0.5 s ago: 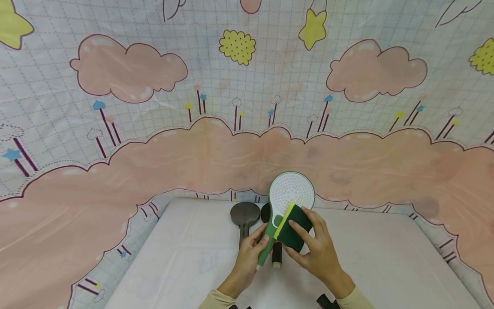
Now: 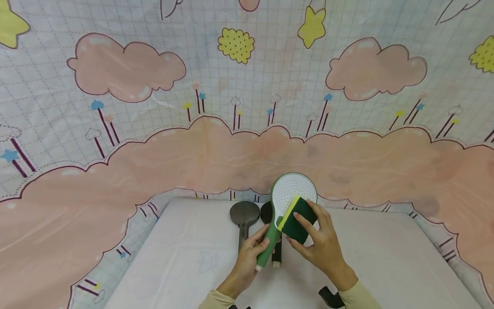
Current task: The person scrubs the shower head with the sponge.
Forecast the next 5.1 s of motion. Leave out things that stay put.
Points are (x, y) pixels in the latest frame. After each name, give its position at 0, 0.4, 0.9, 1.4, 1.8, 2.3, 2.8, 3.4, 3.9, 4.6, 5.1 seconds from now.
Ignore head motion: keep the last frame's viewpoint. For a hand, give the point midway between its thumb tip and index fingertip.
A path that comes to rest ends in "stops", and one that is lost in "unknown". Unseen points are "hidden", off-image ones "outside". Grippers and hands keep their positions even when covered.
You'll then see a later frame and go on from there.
yellow and green sponge: (298, 220) (299, 218) (299, 220) (292, 226) (289, 231) (282, 241) (282, 240) (288, 230) (287, 232) (286, 232) (287, 237)
right hand: (286, 227) (287, 226) (287, 227) (281, 234) (278, 240) (270, 251) (271, 249) (277, 239) (276, 240) (274, 241) (274, 245)

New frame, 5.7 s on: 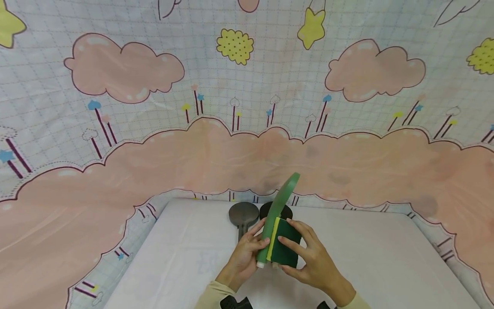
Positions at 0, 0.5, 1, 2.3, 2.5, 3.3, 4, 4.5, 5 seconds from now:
green shower head: (279, 206) (277, 206) (277, 204) (281, 210) (280, 210) (279, 212) (284, 220) (288, 227) (286, 224)
yellow and green sponge: (284, 242) (284, 242) (280, 245) (299, 225) (302, 223) (314, 215) (322, 211) (323, 210) (311, 216)
left hand: (264, 228) (261, 223) (264, 225) (264, 229) (263, 231) (262, 237) (263, 242) (264, 248) (266, 246)
right hand: (273, 252) (272, 252) (269, 254) (287, 234) (292, 231) (307, 218) (317, 213) (317, 212) (302, 222)

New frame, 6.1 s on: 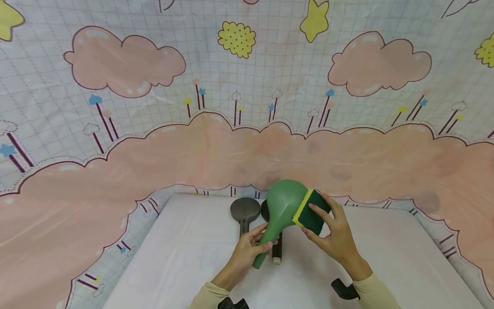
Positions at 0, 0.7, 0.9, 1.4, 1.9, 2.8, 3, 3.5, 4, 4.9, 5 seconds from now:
green shower head: (282, 214) (282, 211) (281, 211) (280, 209) (281, 206) (281, 209) (284, 208) (298, 215) (307, 218) (314, 222) (314, 222)
yellow and green sponge: (312, 212) (306, 219) (302, 222) (298, 225) (293, 234) (294, 245) (306, 242) (347, 236) (351, 241) (358, 246) (359, 247)
left hand: (266, 231) (268, 232) (268, 232) (267, 231) (268, 227) (270, 229) (274, 229) (289, 234) (301, 240) (312, 237) (312, 237)
right hand: (300, 217) (294, 226) (291, 228) (286, 231) (281, 241) (283, 253) (295, 250) (335, 241) (339, 244) (345, 250) (345, 250)

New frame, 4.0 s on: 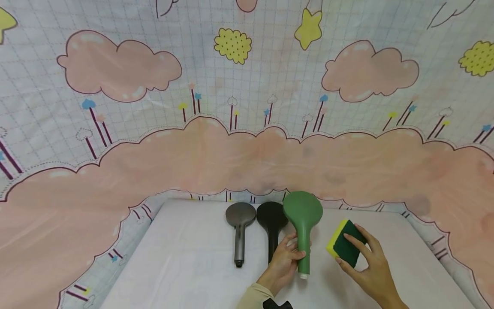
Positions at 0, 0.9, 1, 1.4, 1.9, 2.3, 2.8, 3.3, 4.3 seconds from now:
yellow and green sponge: (347, 244) (353, 249) (354, 249) (354, 250) (356, 248) (355, 248) (355, 247) (346, 240) (317, 238)
left hand: (297, 243) (308, 241) (308, 240) (309, 238) (310, 237) (310, 241) (310, 240) (294, 230) (265, 239)
right hand: (335, 247) (341, 252) (341, 253) (342, 253) (343, 252) (342, 252) (343, 251) (333, 245) (307, 243)

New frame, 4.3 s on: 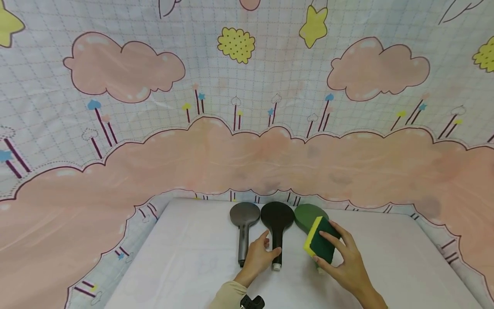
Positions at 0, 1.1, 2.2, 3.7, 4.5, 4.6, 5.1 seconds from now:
yellow and green sponge: (322, 239) (324, 240) (321, 239) (308, 226) (300, 231) (302, 230) (314, 221)
black shower head: (277, 225) (276, 224) (279, 220) (285, 215) (283, 214) stops
right hand: (311, 245) (313, 245) (310, 242) (296, 232) (289, 238) (291, 237) (303, 226)

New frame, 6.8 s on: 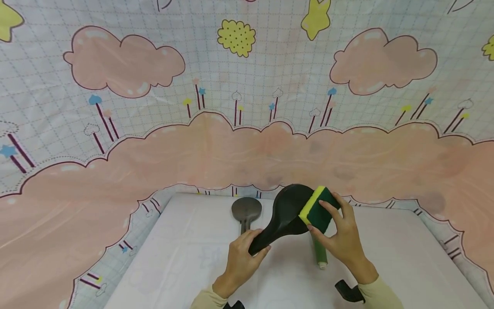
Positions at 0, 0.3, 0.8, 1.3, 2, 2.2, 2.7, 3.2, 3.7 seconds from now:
yellow and green sponge: (320, 209) (320, 210) (306, 218) (302, 221) (322, 206) (322, 206) (309, 212) (299, 220) (311, 217)
black shower head: (286, 217) (287, 218) (286, 215) (285, 214) (289, 224) (289, 225) (287, 228) (284, 214) (285, 208)
right hand: (310, 213) (309, 213) (296, 225) (291, 227) (312, 210) (313, 210) (297, 216) (288, 226) (300, 224)

